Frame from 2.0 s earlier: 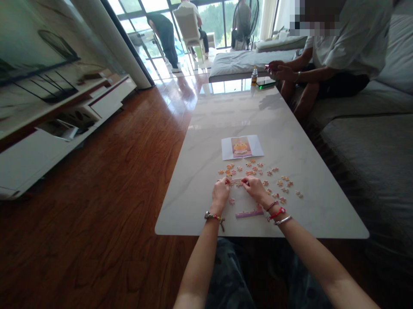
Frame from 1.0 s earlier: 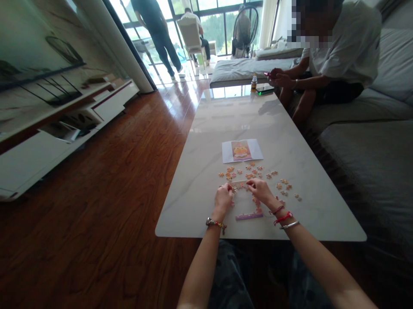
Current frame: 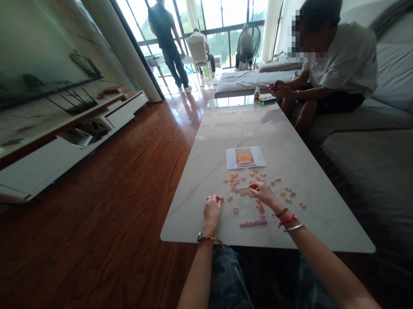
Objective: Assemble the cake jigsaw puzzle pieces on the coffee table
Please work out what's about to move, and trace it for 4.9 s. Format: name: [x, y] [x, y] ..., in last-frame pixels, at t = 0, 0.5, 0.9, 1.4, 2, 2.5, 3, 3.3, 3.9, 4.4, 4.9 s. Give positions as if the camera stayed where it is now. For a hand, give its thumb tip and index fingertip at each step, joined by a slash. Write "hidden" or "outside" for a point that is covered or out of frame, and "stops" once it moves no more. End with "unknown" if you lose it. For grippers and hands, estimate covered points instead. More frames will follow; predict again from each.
left hand: [220, 201]/[220, 201] [221, 201]/[220, 201] [222, 199]/[221, 200] [224, 198]/[221, 194] [235, 189]/[234, 188] [223, 189]/[223, 189] [231, 190]/[231, 190] [229, 188]/[230, 186] [230, 189]/[228, 189] [236, 189]/[234, 186] [265, 202]/[265, 198]
right hand: [251, 190]/[248, 189] [253, 190]/[251, 190] [254, 187]/[250, 186] [256, 186]/[253, 186] [274, 181]/[271, 180] [271, 188]/[268, 187] [288, 199]/[285, 197] [287, 199]/[284, 197] [305, 208]/[301, 206] [299, 205]/[294, 203] [299, 206]/[296, 202]

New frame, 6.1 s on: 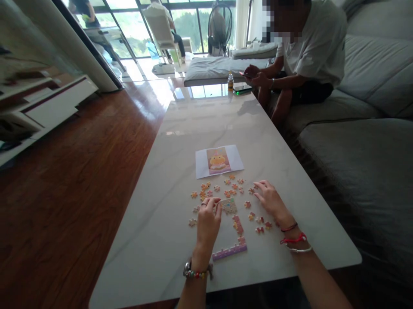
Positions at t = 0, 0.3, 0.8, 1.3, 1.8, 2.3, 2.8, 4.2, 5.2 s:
small orange and pink puzzle piece: [248, 204] [248, 204] [248, 205] [250, 206] [241, 212] [237, 215] [251, 205] hidden hidden
left hand: [220, 203]/[221, 201] [226, 204]/[228, 202] [230, 204]/[232, 202] [210, 203]/[212, 201] [234, 215]/[235, 213] [231, 213]/[232, 213] [236, 220]/[235, 218] stops
right hand: [256, 193]/[252, 186] [257, 192]/[254, 189] [250, 206]/[250, 205] [253, 204]/[254, 205] [246, 214]/[246, 213] [241, 216]/[241, 216] [254, 207]/[252, 206] [263, 202]/[260, 201] [247, 212]/[249, 210]

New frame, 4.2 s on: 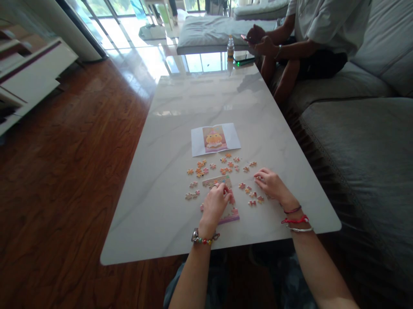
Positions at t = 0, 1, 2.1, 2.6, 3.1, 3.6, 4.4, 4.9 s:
small pink puzzle piece: [243, 185] [242, 188] [233, 204] [236, 202] [236, 201] [237, 206] [235, 202] [237, 200]
left hand: [229, 195]/[227, 194] [228, 194]/[229, 192] [227, 203]/[229, 199] [228, 207]/[230, 203] [230, 201]/[232, 199] [227, 199]/[229, 199] [228, 200]/[230, 198] [227, 201]/[234, 199]
right hand: [257, 180]/[254, 179] [240, 189]/[242, 187] [236, 208]/[234, 207] [240, 203]/[237, 203] [238, 203]/[239, 204] [241, 208]/[242, 208] [236, 202]/[237, 203] [241, 197]/[237, 199]

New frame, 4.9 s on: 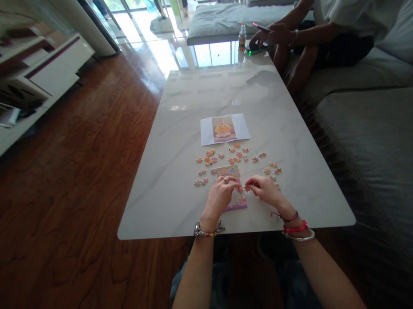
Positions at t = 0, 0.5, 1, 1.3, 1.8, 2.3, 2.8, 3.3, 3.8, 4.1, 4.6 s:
small pink puzzle piece: [245, 189] [240, 187] [238, 187] [238, 187] [239, 186] [241, 184] [257, 176] [271, 163] hidden hidden hidden
left hand: [234, 188]/[242, 187] [232, 188]/[240, 188] [232, 188]/[239, 189] [229, 188]/[239, 188] [234, 185]/[239, 184] [239, 185]/[239, 184] [240, 182]/[241, 180] [241, 179]/[244, 178] [252, 184]/[254, 186] [252, 183]/[252, 185] [235, 179]/[236, 180]
right hand: [249, 186]/[245, 188] [243, 186]/[240, 187] [240, 187]/[238, 189] [241, 187]/[239, 188] [242, 186]/[241, 186] [241, 183]/[242, 183] [256, 178]/[256, 179] [272, 167]/[268, 164] [256, 183]/[252, 184] [258, 183]/[258, 182] [252, 185]/[251, 186]

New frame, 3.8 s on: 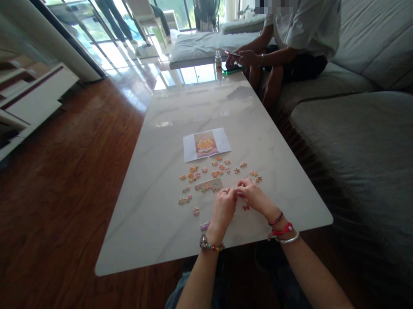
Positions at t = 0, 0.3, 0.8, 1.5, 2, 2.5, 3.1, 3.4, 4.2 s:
small orange puzzle piece: [237, 193] [238, 193] [230, 197] [223, 209] [224, 210] [223, 210] [223, 210] [224, 210] [243, 189]
left hand: [234, 196]/[237, 197] [234, 195]/[235, 197] [217, 194]/[218, 194] [219, 207]/[219, 206] [222, 209]/[220, 206] [223, 209]/[221, 206] [222, 209]/[222, 207] [222, 209]/[222, 207] [224, 198]/[224, 200]
right hand: [238, 194]/[235, 196] [241, 194]/[241, 193] [234, 198]/[233, 199] [228, 209]/[228, 212] [229, 208]/[227, 212] [228, 208]/[226, 211] [228, 210]/[228, 211] [228, 210]/[228, 211] [245, 190]/[243, 190]

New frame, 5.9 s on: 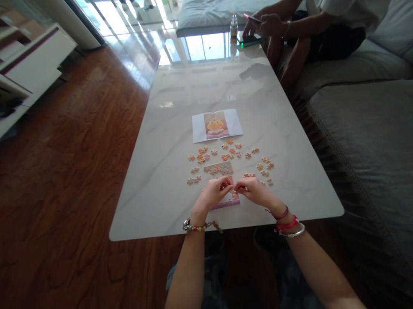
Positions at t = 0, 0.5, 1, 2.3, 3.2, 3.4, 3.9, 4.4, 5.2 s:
left hand: [233, 187]/[233, 189] [230, 191]/[230, 191] [230, 191]/[230, 192] [235, 191]/[230, 193] [233, 195]/[228, 196] [232, 195]/[229, 195] [233, 197]/[232, 195] [221, 186]/[218, 187] [232, 191]/[233, 192]
right hand: [237, 191]/[235, 193] [236, 189]/[234, 193] [238, 188]/[236, 192] [238, 190]/[236, 193] [236, 195]/[237, 195] [236, 198]/[236, 195] [238, 196]/[235, 193] [236, 199]/[236, 192] [251, 181]/[249, 178]

